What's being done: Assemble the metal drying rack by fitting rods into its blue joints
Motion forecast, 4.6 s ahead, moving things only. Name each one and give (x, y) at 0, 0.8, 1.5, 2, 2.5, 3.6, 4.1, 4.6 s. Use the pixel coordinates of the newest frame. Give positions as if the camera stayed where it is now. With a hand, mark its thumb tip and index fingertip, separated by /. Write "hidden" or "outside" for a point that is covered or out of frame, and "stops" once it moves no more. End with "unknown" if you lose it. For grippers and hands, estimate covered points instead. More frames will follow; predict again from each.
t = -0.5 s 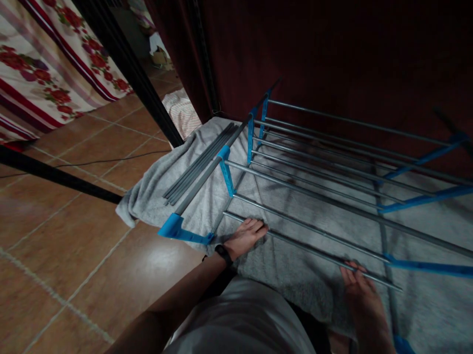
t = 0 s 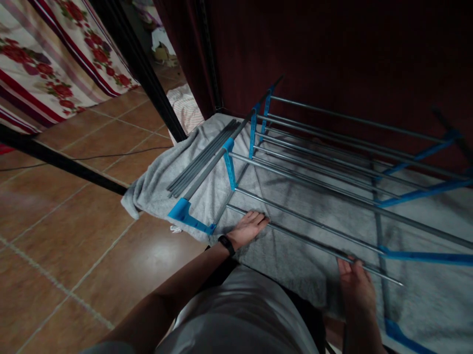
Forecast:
grey metal rod: (307, 242) (289, 228) (290, 228) (288, 224) (288, 225) (285, 224) (300, 228) (307, 235)
left hand: (260, 226)/(268, 221) (262, 223)/(264, 217) (263, 226)/(264, 220) (255, 214)/(255, 209) (257, 217)/(257, 215) (255, 216)/(261, 214) (260, 227)/(268, 224) (244, 203)/(243, 203)
right hand: (358, 263)/(357, 263) (363, 260)/(358, 258) (382, 261)/(376, 258) (383, 262)/(378, 260) (384, 264)/(380, 260) (370, 261)/(376, 259) unknown

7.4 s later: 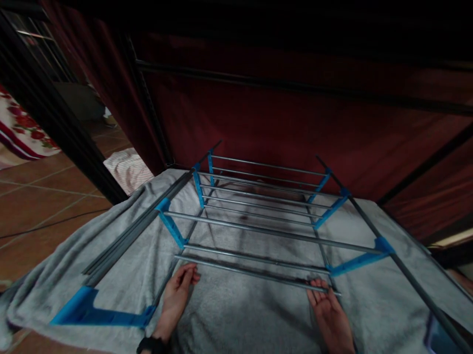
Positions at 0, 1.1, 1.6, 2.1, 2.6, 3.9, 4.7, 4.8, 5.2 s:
left hand: (196, 268)/(195, 268) (198, 269)/(198, 267) (195, 271)/(197, 264) (200, 274)/(199, 264) (199, 277)/(197, 266) (202, 282)/(202, 266) (201, 284)/(211, 262) (203, 283)/(215, 262) (203, 287)/(214, 270)
right hand: (328, 288)/(321, 282) (329, 286)/(322, 282) (331, 286)/(323, 283) (336, 286)/(320, 280) (332, 284)/(317, 279) (330, 286)/(320, 279) (321, 289)/(313, 289) (317, 301)/(311, 293) (314, 327)/(300, 304)

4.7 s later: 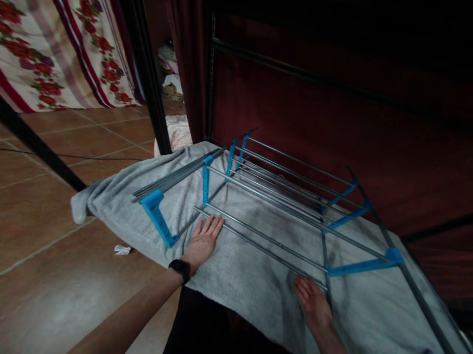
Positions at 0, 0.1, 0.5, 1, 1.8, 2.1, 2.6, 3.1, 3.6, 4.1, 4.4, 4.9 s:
grey metal rod: (255, 244) (255, 243) (250, 247) (248, 249) (251, 254) (252, 257) (250, 256) (245, 248) stops
left hand: (212, 235)/(223, 222) (213, 235)/(226, 224) (213, 237)/(223, 229) (214, 241)/(223, 235) (209, 248)/(224, 240) (213, 250)/(226, 242) (212, 249)/(225, 241) (212, 240)/(224, 236) (215, 240)/(226, 235) stops
right hand: (312, 282)/(304, 281) (306, 290)/(301, 283) (295, 308)/(289, 287) (293, 307)/(295, 287) (292, 303)/(291, 282) (293, 303)/(291, 284) (292, 303)/(291, 284) (292, 298)/(291, 280) stops

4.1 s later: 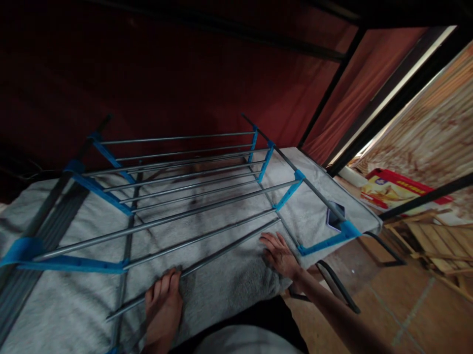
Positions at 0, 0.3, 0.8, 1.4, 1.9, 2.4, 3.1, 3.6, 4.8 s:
grey metal rod: (207, 260) (206, 260) (206, 258) (208, 253) (208, 243) (207, 240) (201, 237) (220, 226) (217, 224)
left hand: (172, 289)/(179, 274) (171, 287)/(178, 271) (169, 288)/(179, 271) (172, 284)/(182, 268) (171, 271)/(176, 260) (172, 268)/(173, 257) (165, 257)/(167, 248) (158, 258)/(169, 242) (19, 282)/(74, 264)
right hand: (266, 252)/(259, 242) (266, 252)/(259, 241) (267, 252)/(260, 242) (274, 216)/(270, 216) (272, 206)/(270, 206) (272, 202)/(274, 203) (271, 201)/(272, 201) (257, 211)/(257, 210) (259, 210)/(259, 208)

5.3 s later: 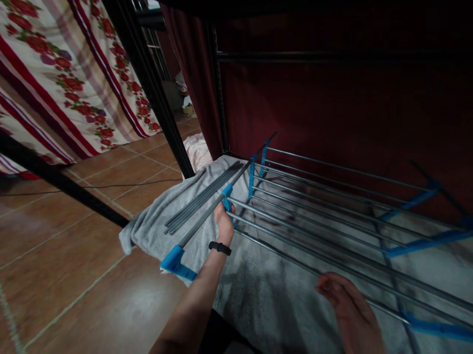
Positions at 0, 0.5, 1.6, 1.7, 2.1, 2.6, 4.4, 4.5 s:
grey metal rod: (321, 256) (324, 261) (315, 251) (315, 252) (314, 248) (315, 251) (323, 253) (331, 260)
right hand: (338, 289)/(329, 279) (271, 239)/(263, 227) (235, 218)/(230, 212) stops

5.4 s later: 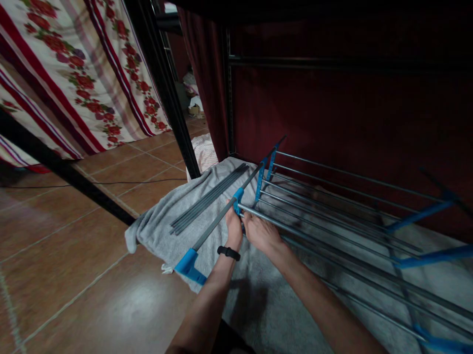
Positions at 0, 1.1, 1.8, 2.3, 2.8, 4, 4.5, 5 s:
grey metal rod: (329, 264) (336, 261) (342, 266) (340, 264) (339, 264) (330, 257) (329, 254) (322, 255)
right hand: (245, 218)/(245, 216) (262, 232)/(259, 219) (286, 234)/(279, 219) (289, 230)/(280, 217) (291, 231)/(280, 218) (285, 224)/(280, 218) (285, 230)/(278, 220) (370, 305)/(357, 292)

